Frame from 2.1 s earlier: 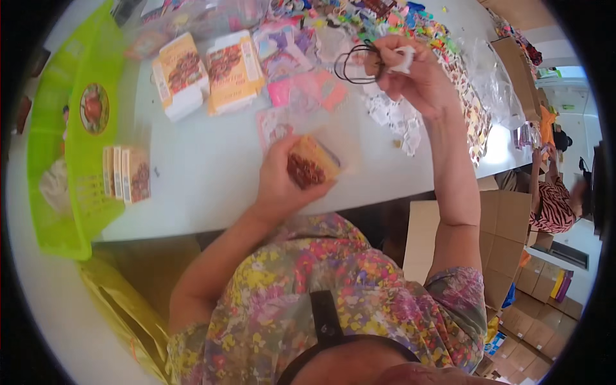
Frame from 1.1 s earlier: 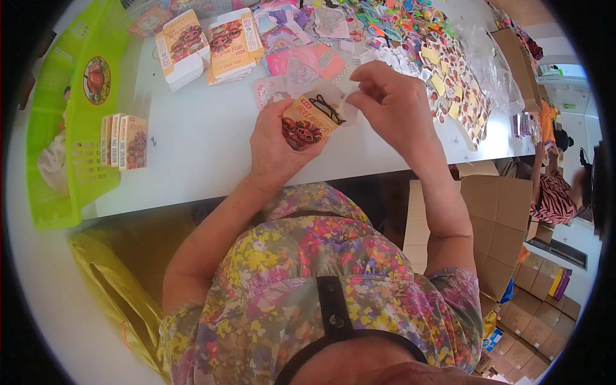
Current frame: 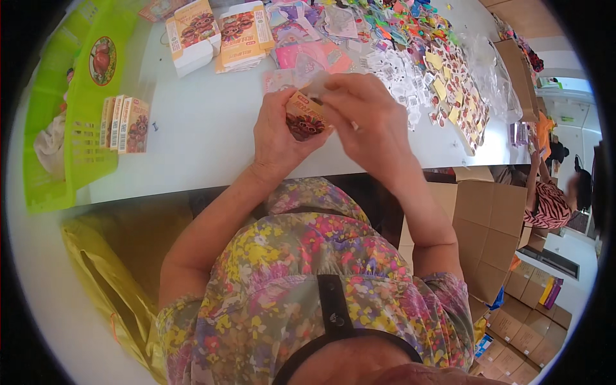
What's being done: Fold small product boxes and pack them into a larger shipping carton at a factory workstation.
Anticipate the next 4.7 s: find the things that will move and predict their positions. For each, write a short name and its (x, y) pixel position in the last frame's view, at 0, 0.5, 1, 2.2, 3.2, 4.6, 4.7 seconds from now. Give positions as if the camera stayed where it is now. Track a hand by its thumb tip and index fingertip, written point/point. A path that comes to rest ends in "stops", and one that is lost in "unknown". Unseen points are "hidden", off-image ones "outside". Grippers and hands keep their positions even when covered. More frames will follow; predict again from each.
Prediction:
orange cartoon product box: (306, 116) (327, 135) (317, 174) (299, 172) (162, 117) stops
orange cartoon product box: (244, 34) (244, 34) (244, 34) (244, 34) (252, 35) (319, 138) (318, 141)
left hand: (324, 131)/(295, 90) (324, 142)/(312, 102) (313, 176)/(309, 148) (294, 177)/(291, 162) (166, 116)/(146, 100) (311, 140)/(293, 105) (314, 147)/(294, 106)
right hand: (327, 111)/(326, 99) (336, 126)/(345, 105) (334, 155)/(334, 138) (318, 166)/(313, 157) (268, 32)/(284, 10) (333, 133)/(334, 112) (336, 137)/(342, 111)

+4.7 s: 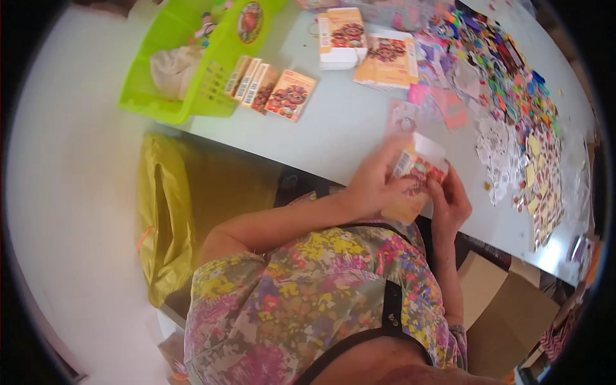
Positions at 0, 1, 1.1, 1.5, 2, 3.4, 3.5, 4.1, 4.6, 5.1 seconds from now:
orange cartoon product box: (416, 178) (405, 209) (403, 210) (431, 177) (441, 164) (450, 173) (450, 173) (456, 167) (445, 168) (451, 167)
small white label: hidden hidden hidden hidden hidden (499, 143) (509, 145) (489, 161) hidden hidden
left hand: (412, 181)/(410, 140) (416, 177)/(414, 172) (409, 177)/(408, 176) (417, 186)/(427, 148) (445, 186)/(452, 131) (448, 188)/(460, 151) (449, 189)/(461, 151) (454, 183)/(464, 146) (446, 185)/(455, 146) (451, 185)/(461, 145)
right hand: (431, 182)/(444, 161) (430, 193)/(428, 189) (428, 197)/(426, 190) (453, 187)/(452, 180) (490, 144)/(496, 142) (499, 144)/(499, 143) (507, 147)/(505, 146) (494, 168)/(493, 164) (482, 179)/(485, 163) (534, 179)/(535, 179)

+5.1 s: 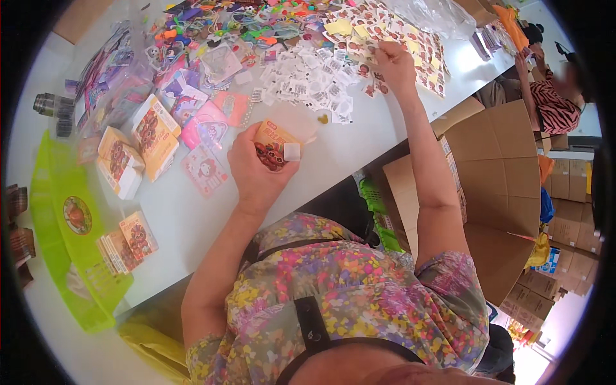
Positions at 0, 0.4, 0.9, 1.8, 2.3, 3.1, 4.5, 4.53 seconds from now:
orange cartoon product box: (276, 146) (279, 144) (280, 138) (250, 206) (217, 198) (241, 168) (253, 157) (251, 157)
pink cartoon card: (205, 169) (205, 169) (205, 169) (205, 169) (209, 140) (244, 146) hidden hidden
small cartoon sticker: hidden (390, 41) (303, 107) hidden hidden hidden hidden hidden
left hand: (294, 157)/(261, 125) (295, 154)/(261, 125) (297, 153)/(261, 123) (269, 217)/(233, 186) (239, 199)/(196, 183) (257, 170)/(216, 149) (269, 166)/(231, 138) (269, 166)/(230, 138)
right hand: (374, 50)/(376, 48) (388, 44)/(389, 46) (311, 111)/(309, 102) (221, 160)/(202, 143) (219, 116)/(219, 109) (257, 149)/(252, 135) (243, 9)/(243, 6) (243, 8)/(243, 6)

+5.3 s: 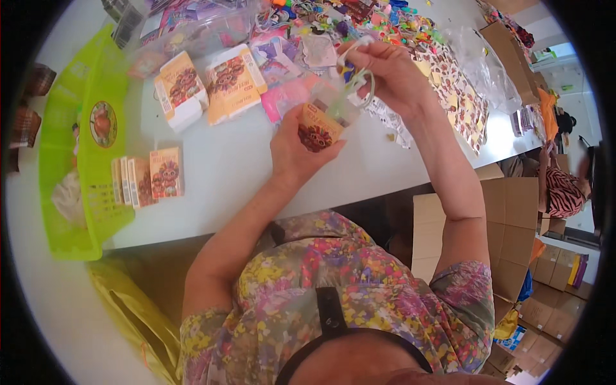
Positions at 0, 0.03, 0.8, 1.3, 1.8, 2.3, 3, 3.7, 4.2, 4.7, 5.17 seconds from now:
orange cartoon product box: (319, 129) (318, 130) (318, 133) (322, 134) (321, 135) (321, 134) (316, 129) (338, 153) (312, 208) (311, 211) (300, 209)
pale green cord with white charm: (357, 75) (354, 79) (332, 107) (337, 108) (327, 113) hidden hidden hidden hidden hidden hidden
left hand: (337, 142)/(304, 109) (337, 142)/(304, 109) (337, 145)/(302, 113) (339, 145)/(306, 112) (339, 146)/(307, 112) (336, 144)/(305, 110) (334, 141)/(300, 108) (330, 158)/(310, 126) (306, 208)/(296, 180) (299, 184)/(296, 179) (296, 201)/(291, 193)
right hand: (352, 50)/(340, 50) (350, 58)/(338, 56) (333, 106)/(328, 98) (355, 103)/(342, 95) (352, 124)/(338, 115) (345, 114)/(340, 107) (340, 52)/(341, 34) (350, 127)/(360, 105) (328, 188)/(324, 171) (325, 183)/(321, 179) (321, 199)/(317, 189)

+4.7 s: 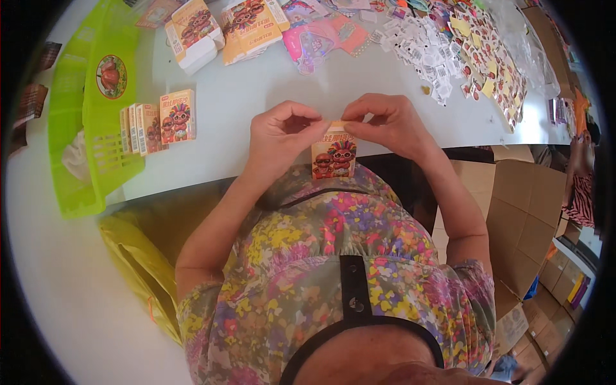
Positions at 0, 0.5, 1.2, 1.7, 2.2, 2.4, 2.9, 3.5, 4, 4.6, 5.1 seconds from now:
orange cartoon product box: (177, 116) (177, 116) (177, 116) (164, 125) (148, 122) stops
orange cartoon product box: (333, 154) (321, 151) (183, 131) (175, 133) (160, 126) stops
orange cartoon product box: (252, 26) (252, 26) (252, 26) (252, 26) (252, 26) (245, 23) (279, 18) (347, 109) (352, 128) (353, 155) (355, 158)
left hand: (322, 125)/(319, 119) (318, 143)/(313, 134) (187, 147)/(165, 148) (196, 151)/(155, 147) (180, 133)/(153, 134) (183, 136)/(145, 142) (235, 141)/(200, 120) (369, 134)/(359, 104) (345, 129)/(321, 90) (344, 128)/(341, 115) (348, 123)/(345, 122)
right hand: (351, 126)/(347, 121) (346, 142)/(342, 132) (192, 108)/(188, 83) (193, 116)/(181, 99) (199, 99)/(184, 78) (252, 33)/(257, 2) (303, 20)/(302, 24) (361, 110)/(359, 98) (367, 116)/(369, 93) (370, 126)/(365, 117) (371, 131)/(368, 130)

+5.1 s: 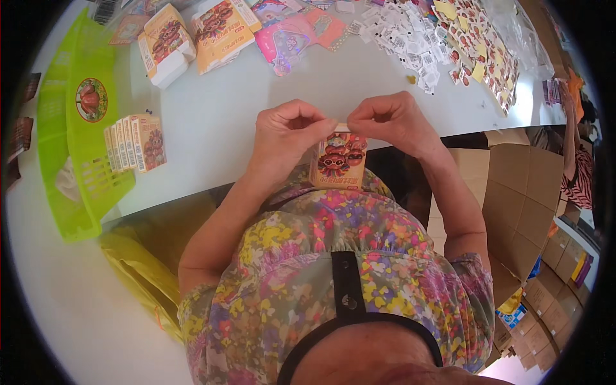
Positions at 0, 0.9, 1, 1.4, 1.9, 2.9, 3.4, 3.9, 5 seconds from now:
orange cartoon product box: (340, 159) (249, 108) (260, 107) (286, 114) (280, 94) (326, 98) (323, 95) (331, 82) (335, 88)
pink and lilac picture card: (285, 50) (285, 50) (285, 50) (285, 50) (317, 40) hidden hidden hidden hidden
left hand: (329, 123)/(326, 122) (288, 131)/(235, 84) (290, 128)/(240, 82) (304, 134)/(267, 87) (304, 112)/(259, 75) (335, 113)/(311, 70) (336, 113)/(309, 68) (343, 101)/(316, 56) (345, 105)/(321, 60)
right hand: (355, 130)/(352, 128) (334, 51)/(337, 36) (333, 56)/(335, 43) (300, 55)/(294, 29) (339, 42)/(343, 34) (408, 30)/(416, 26) (403, 32)/(406, 30) (420, 26)/(419, 33) (438, 11)/(437, 6)

